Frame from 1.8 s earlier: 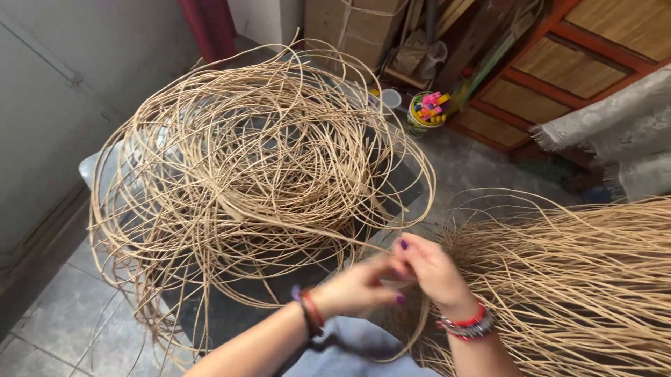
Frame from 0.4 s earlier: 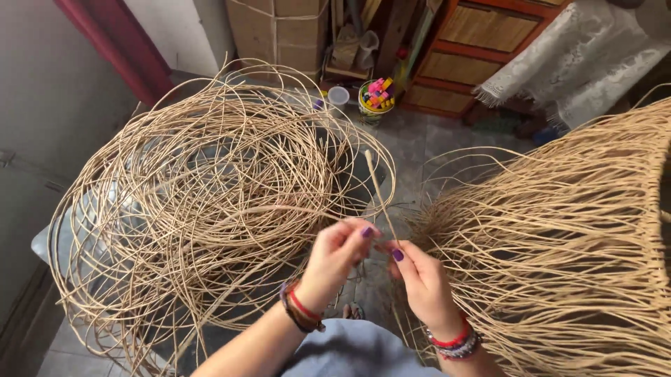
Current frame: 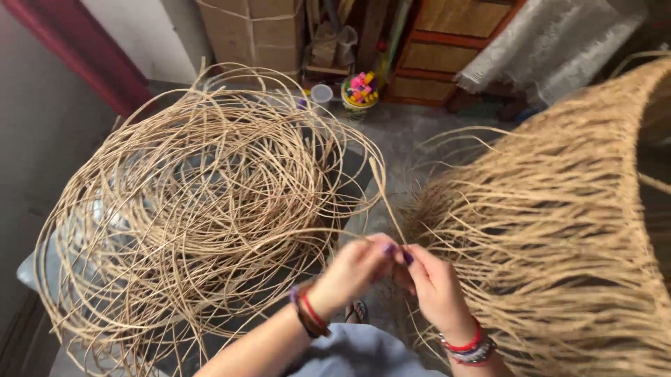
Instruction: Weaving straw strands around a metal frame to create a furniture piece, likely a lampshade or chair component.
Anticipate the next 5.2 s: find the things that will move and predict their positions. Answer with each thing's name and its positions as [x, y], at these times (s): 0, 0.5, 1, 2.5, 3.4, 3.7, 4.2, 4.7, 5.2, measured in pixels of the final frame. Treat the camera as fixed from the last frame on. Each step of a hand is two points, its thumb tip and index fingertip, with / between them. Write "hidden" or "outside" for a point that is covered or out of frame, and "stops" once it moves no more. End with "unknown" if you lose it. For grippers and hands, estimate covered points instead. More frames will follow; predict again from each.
long tan straw strand: [396, 232] [456, 286] outside outside outside outside outside outside outside
left hand: [378, 246]/[393, 252] [444, 286]/[444, 308] [510, 336]/[513, 352] outside [543, 371]/[557, 376] outside outside [594, 364]/[593, 366] outside
right hand: [412, 260]/[397, 255] [467, 325]/[450, 322] outside outside outside outside outside outside outside

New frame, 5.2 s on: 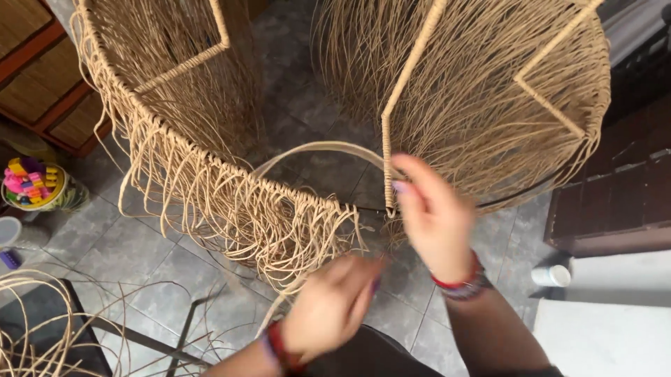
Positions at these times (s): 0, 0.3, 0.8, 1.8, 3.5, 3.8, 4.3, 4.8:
long tan straw strand: [335, 147] [349, 204] [372, 222] [402, 214] [337, 220] [336, 231] [336, 237] [316, 208]
left hand: [365, 291]/[367, 261] [382, 255]/[353, 213] [382, 265]/[382, 272] [372, 270]/[374, 258] [226, 212]/[266, 204] [250, 230]/[268, 224] [246, 225]/[249, 235] [301, 181]/[325, 203]
right hand: [409, 192]/[400, 170] [366, 195]/[370, 207] [387, 244]/[382, 223] [386, 248]/[381, 254] [361, 250]/[355, 252] [355, 247]/[349, 253] [346, 246]/[339, 250] [338, 237]/[343, 229]

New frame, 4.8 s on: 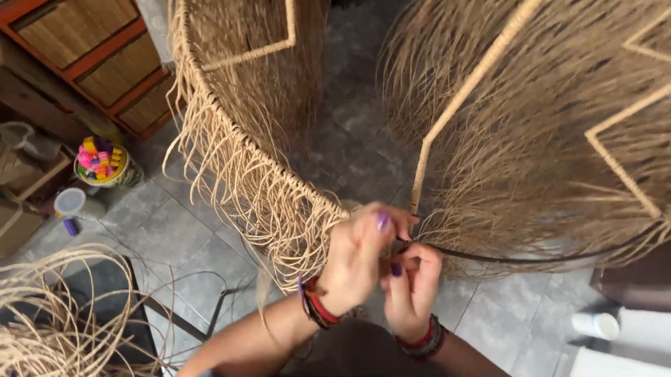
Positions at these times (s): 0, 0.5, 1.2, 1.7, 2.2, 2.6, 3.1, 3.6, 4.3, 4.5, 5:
long tan straw strand: [394, 249] [376, 172] [329, 130] [340, 174] [316, 243] [297, 276] [359, 244] [384, 252] hidden hidden hidden
left hand: [380, 219]/[397, 241] [395, 185]/[386, 221] [359, 133]/[357, 172] [387, 200]/[392, 231] [346, 279]/[342, 315] [331, 294]/[334, 314] [373, 276]/[394, 261] [341, 312]/[338, 274] outside outside outside
right hand: [397, 270]/[402, 262] [396, 266]/[401, 267] [388, 262]/[380, 286] [404, 280]/[390, 291] [408, 273]/[411, 258] [386, 258]/[391, 258] [394, 237]/[392, 226] [401, 269]/[403, 227] outside outside outside

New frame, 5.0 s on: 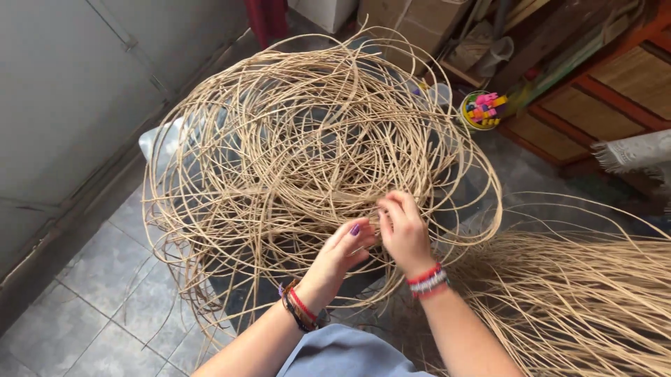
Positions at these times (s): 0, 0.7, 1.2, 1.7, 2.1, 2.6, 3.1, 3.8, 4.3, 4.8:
long tan straw strand: [380, 215] [500, 249] [496, 265] [475, 288] [525, 283] [520, 275] [540, 337] outside outside outside
left hand: [356, 229]/[372, 220] [456, 271]/[447, 282] [472, 316]/[461, 302] [489, 280]/[494, 292] [482, 340]/[474, 330] [519, 345]/[530, 326] outside outside outside outside
right hand: [380, 213]/[378, 204] [521, 276]/[540, 277] [484, 267]/[469, 273] [503, 307]/[528, 273] [504, 302]/[480, 289] [533, 311]/[507, 290] outside/[551, 347] outside outside outside

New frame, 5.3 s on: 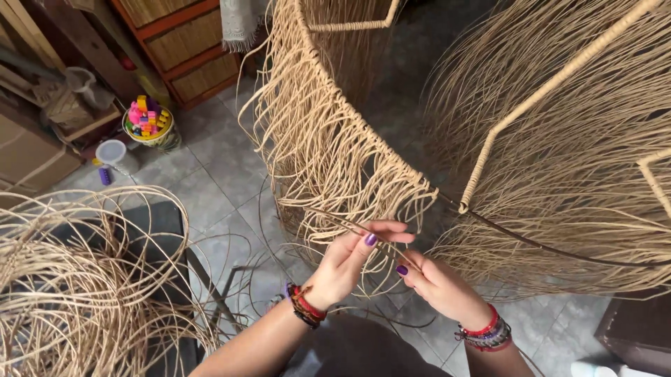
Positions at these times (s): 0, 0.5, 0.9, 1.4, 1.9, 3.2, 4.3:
long tan straw strand: [383, 243] [382, 243] [403, 275] [418, 277] [422, 265] [409, 262] [431, 199]
left hand: [372, 236]/[400, 226] [358, 216]/[367, 235] [385, 264]/[408, 254] [377, 272]/[391, 231] [370, 270]/[384, 239] [373, 257]/[376, 260] [437, 230]/[428, 216]
right hand: [403, 271]/[399, 269] [404, 262]/[389, 268] [415, 281]/[413, 286] [450, 298]/[444, 299] [467, 292]/[461, 285] [433, 276]/[432, 277] [447, 194]/[453, 187]

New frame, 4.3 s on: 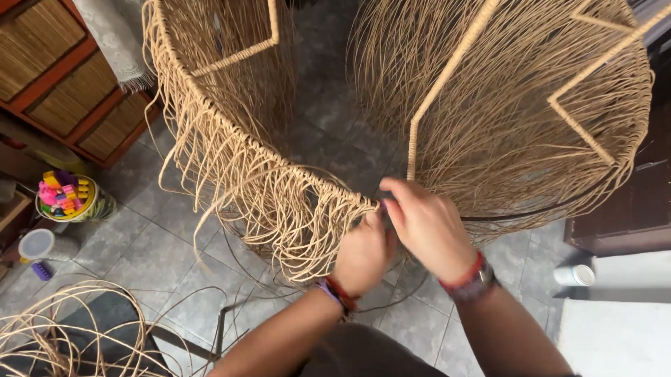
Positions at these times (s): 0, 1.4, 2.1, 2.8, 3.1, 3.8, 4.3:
long tan straw strand: [377, 209] [382, 222] [376, 225] [370, 230] [372, 235] [306, 104] [279, 83]
left hand: [394, 234]/[382, 223] [262, 219]/[269, 224] [344, 228]/[368, 210] [318, 227]/[328, 218] [342, 241]/[345, 224] [336, 145]/[333, 180] [306, 111]/[311, 150]
right hand: [389, 205]/[393, 196] [400, 247]/[394, 261] [375, 249]/[365, 253] [372, 251]/[366, 260] [373, 252]/[365, 260] [377, 245]/[367, 242] [368, 246]/[353, 242]

